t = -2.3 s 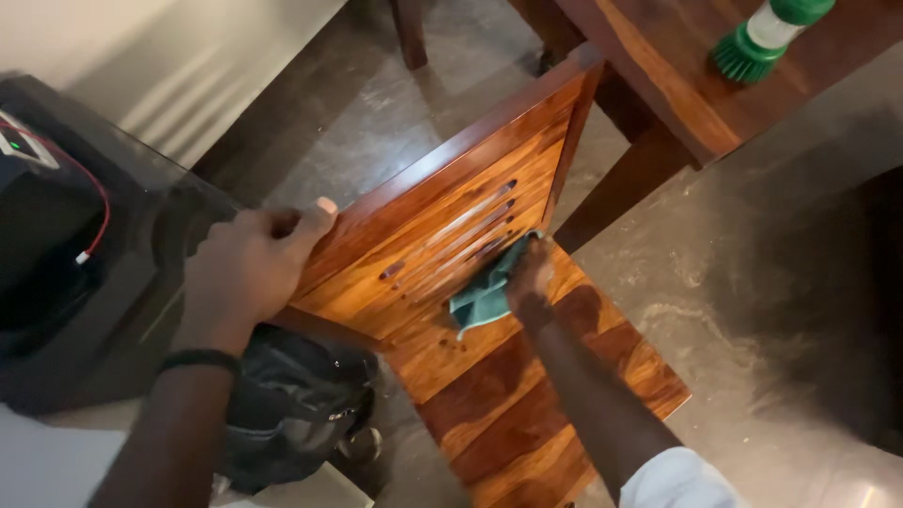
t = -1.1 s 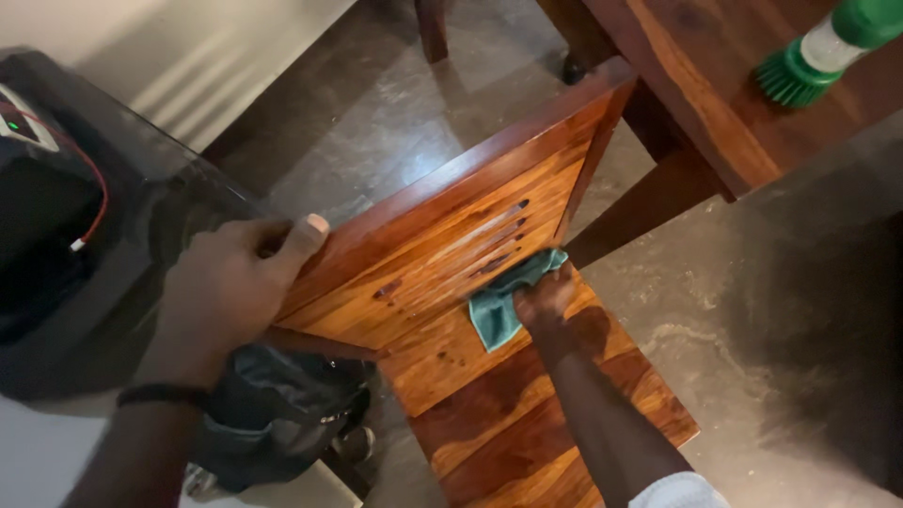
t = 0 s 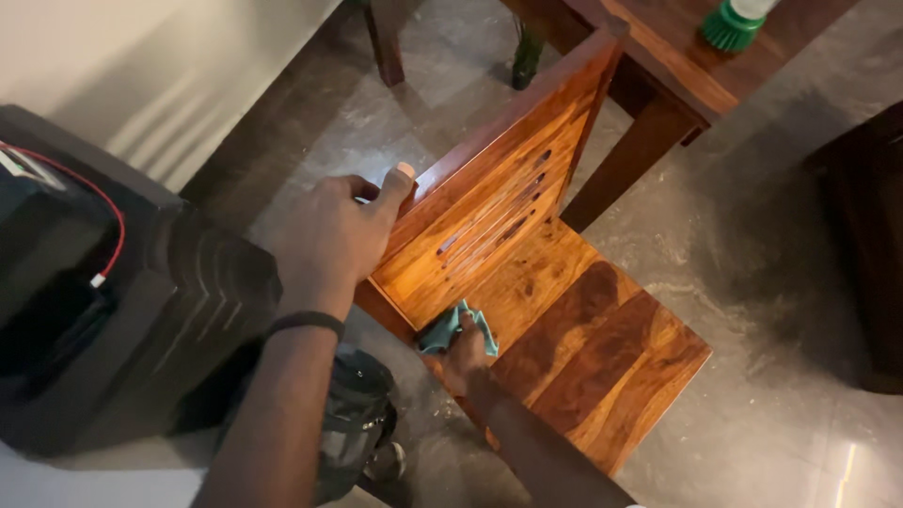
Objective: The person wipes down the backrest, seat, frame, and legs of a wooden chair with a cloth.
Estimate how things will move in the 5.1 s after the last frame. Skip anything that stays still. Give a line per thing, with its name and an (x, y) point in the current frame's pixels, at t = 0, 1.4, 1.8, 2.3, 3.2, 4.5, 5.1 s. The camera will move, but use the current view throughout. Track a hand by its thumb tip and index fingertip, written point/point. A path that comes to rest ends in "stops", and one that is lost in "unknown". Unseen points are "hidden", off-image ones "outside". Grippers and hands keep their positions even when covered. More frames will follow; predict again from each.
teal cleaning cloth: (456, 329) (458, 171) (517, 104) (530, 103) (628, 166) (555, 160) (579, 95)
wooden chair with slatted backrest: (525, 303) (516, 326) (497, 309) (508, 301) (497, 315) (439, 311) (428, 302)
left hand: (409, 174)/(375, 202) (296, 165)/(325, 200) (241, 168)/(248, 203) (214, 166)/(246, 187) (322, 19)/(318, 57) (493, 394)/(466, 367) (492, 364)/(463, 336)
right hand: (467, 312)/(441, 312) (427, 205)/(432, 143) (492, 107)/(495, 68) (519, 75)/(524, 64) (641, 132)/(657, 116) (564, 119)/(575, 74) (601, 45)/outside

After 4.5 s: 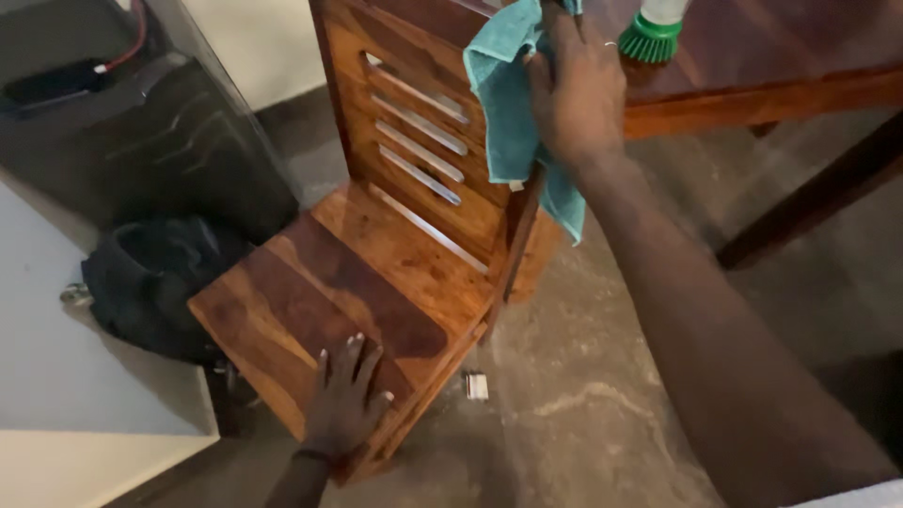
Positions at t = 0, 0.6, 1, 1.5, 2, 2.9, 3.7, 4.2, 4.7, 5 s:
teal cleaning cloth: (516, 106) (557, 32) (584, 18) (554, 157) (556, 103) (507, 246) (427, 349) (497, 269) (447, 327) (424, 353)
left hand: (388, 393)/(375, 347) (400, 355)/(387, 310) (401, 348)/(385, 309) (395, 355)/(382, 313) (400, 357)/(385, 317) (398, 355)/(384, 313) (398, 349)/(387, 306) (394, 349)/(389, 319) (369, 343)/(366, 335) (323, 398)/(335, 366)
right hand: (537, 60)/outside outside outside (559, 129)/(575, 123) (533, 98)/(584, 60) (493, 242)/(486, 233) (404, 361)/(407, 336) (486, 253)/(491, 237) (418, 333)/(424, 320) (387, 369)/(387, 365)

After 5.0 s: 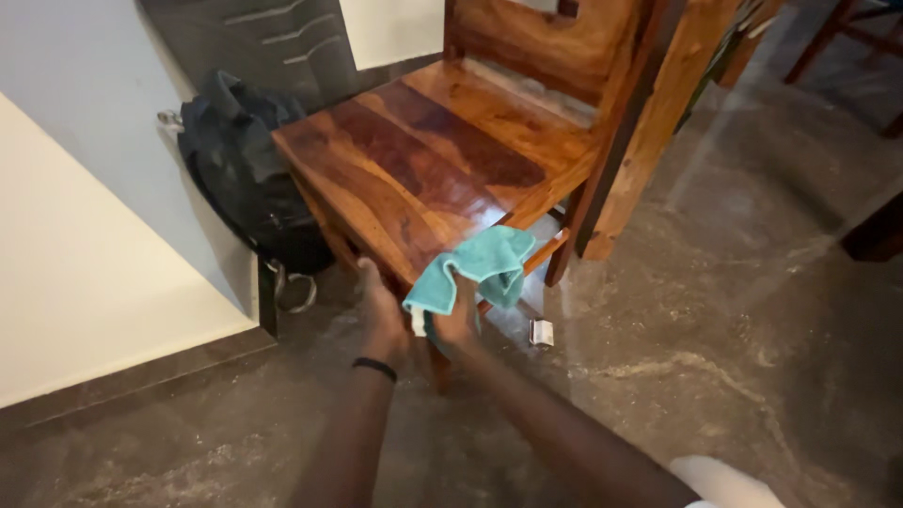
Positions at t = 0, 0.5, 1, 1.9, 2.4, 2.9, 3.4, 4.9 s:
teal cleaning cloth: (474, 268) (450, 303) (448, 345) (474, 338) (497, 309) (539, 268) (562, 250) (514, 350)
wooden chair with slatted backrest: (449, 148) (442, 150) (439, 158) (448, 174) (441, 176) (439, 167) (441, 168) (451, 158)
left hand: (370, 252)/(384, 240) (376, 263)/(414, 252) (378, 278)/(406, 300) (379, 282)/(422, 267) (372, 289)/(407, 275) (365, 287)/(398, 269) (370, 293)/(401, 269) (439, 284)/(451, 284)
right hand: (434, 279)/(434, 277) (402, 316)/(404, 312) (420, 348)/(422, 342) (451, 372)/(453, 349) (505, 345)/(497, 332) (536, 300)/(530, 284) (550, 282)/(544, 261) (519, 311)/(502, 306)

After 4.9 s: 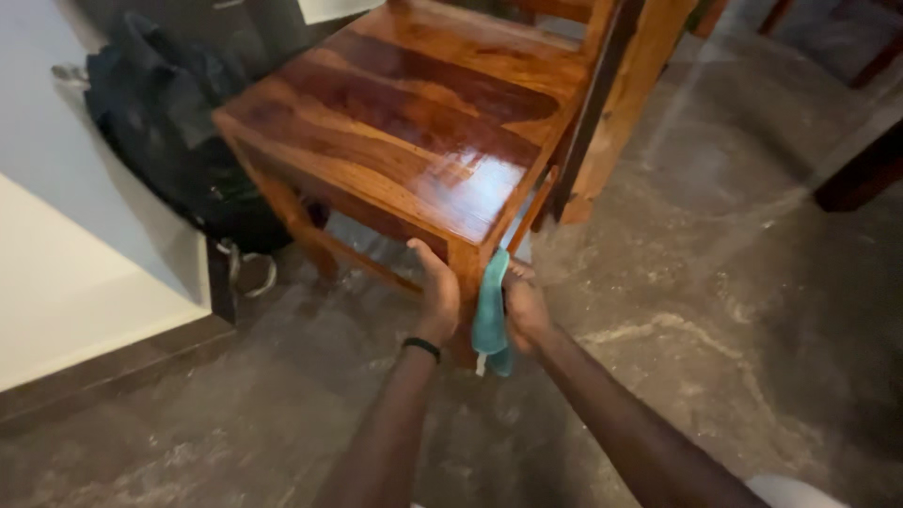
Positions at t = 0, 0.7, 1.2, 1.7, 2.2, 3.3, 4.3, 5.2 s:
teal cleaning cloth: (492, 310) (598, 272) (616, 210) (593, 198) (558, 153) (415, 131) (491, 164) (578, 211)
wooden chair with slatted backrest: (423, 106) (457, 99) (465, 98) (461, 97) (463, 88) (490, 74) (475, 78) (452, 86)
left hand: (414, 244)/(427, 245) (555, 213)/(541, 213) (465, 213)/(469, 204) (482, 219)/(482, 219) (493, 219)/(491, 211) (508, 214)/(510, 205) (487, 233)/(486, 209) (425, 206)/(457, 195)
right hand: (497, 270)/(480, 265) (613, 217)/(591, 202) (601, 189)/(628, 173) (559, 145)/(566, 115) (448, 126)/(456, 95) (329, 122)/(339, 96) (482, 222)/(435, 186) (565, 200)/(638, 150)

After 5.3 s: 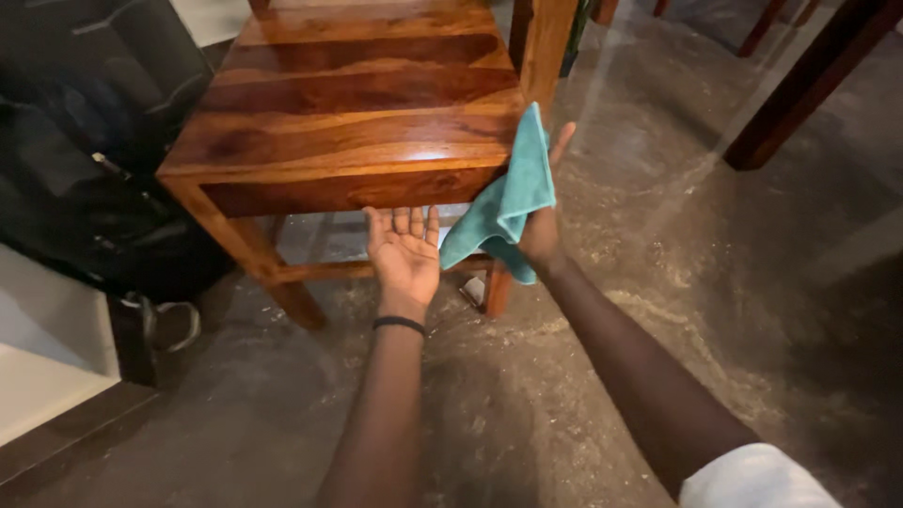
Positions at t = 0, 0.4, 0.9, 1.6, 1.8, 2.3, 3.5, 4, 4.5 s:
teal cleaning cloth: (508, 202) (512, 231) (504, 255) (529, 279) (528, 300) (508, 320) (510, 302) (537, 280) (578, 258)
wooden chair with slatted backrest: (360, 87) (364, 94) (365, 96) (372, 107) (374, 111) (373, 108) (372, 94) (377, 89) (395, 98)
left hand: (364, 206)/(387, 205) (398, 208)/(386, 205) (402, 208)/(390, 211) (414, 216)/(401, 223) (425, 228)/(406, 232) (428, 220)/(412, 212) (420, 216)/(409, 213) (482, 203)/(478, 202) (471, 260)/(465, 246)
right hand: (508, 176)/(555, 127) (501, 222)/(532, 189) (494, 242)/(528, 192) (531, 255)/(531, 234) (509, 285)/(538, 250) (524, 304)/(519, 291) (508, 295)/(521, 274) (533, 253)/(543, 237) (576, 225)/(564, 217)

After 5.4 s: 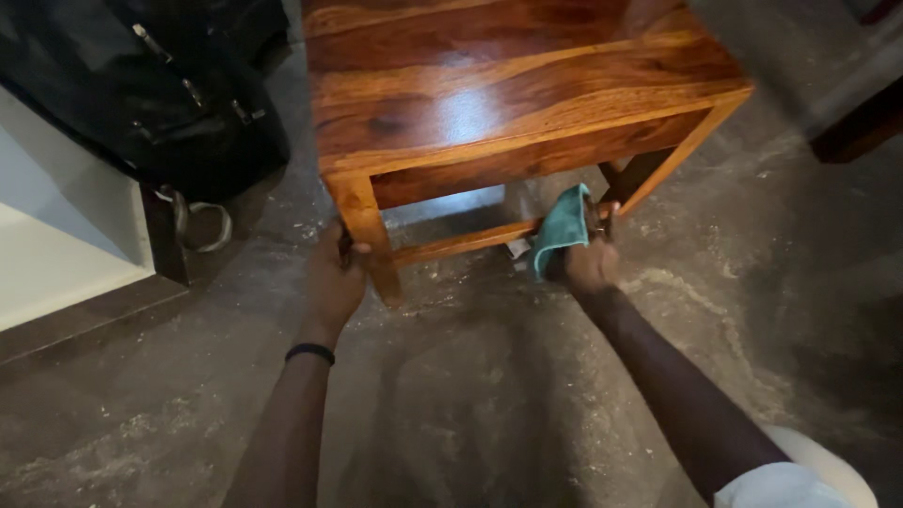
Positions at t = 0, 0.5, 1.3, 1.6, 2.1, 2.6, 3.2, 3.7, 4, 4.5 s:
teal cleaning cloth: (562, 230) (459, 250) (453, 267) (531, 253) (560, 243) (425, 271) (356, 254) (359, 198) (342, 173) (364, 173)
wooden chair with slatted backrest: (505, 54) (513, 68) (509, 64) (508, 67) (514, 57) (511, 37) (490, 23) stops
left hand: (365, 239)/(356, 220) (371, 236)/(356, 208) (369, 238)/(357, 203) (366, 245)/(354, 206) (373, 244)/(357, 216) (376, 249)/(366, 233) (346, 243)/(346, 226) (350, 188)/(350, 166) (367, 176)/(355, 164) (385, 180)/(325, 136)
right hand: (564, 229)/(566, 210) (464, 266)/(471, 226) (478, 265)/(461, 249) (562, 255)/(559, 258) (583, 238)/(583, 214) (449, 263)/(444, 246) (347, 242)/(356, 227) (377, 183)/(382, 178) (457, 99)/(459, 84) (450, 99)/(451, 47)

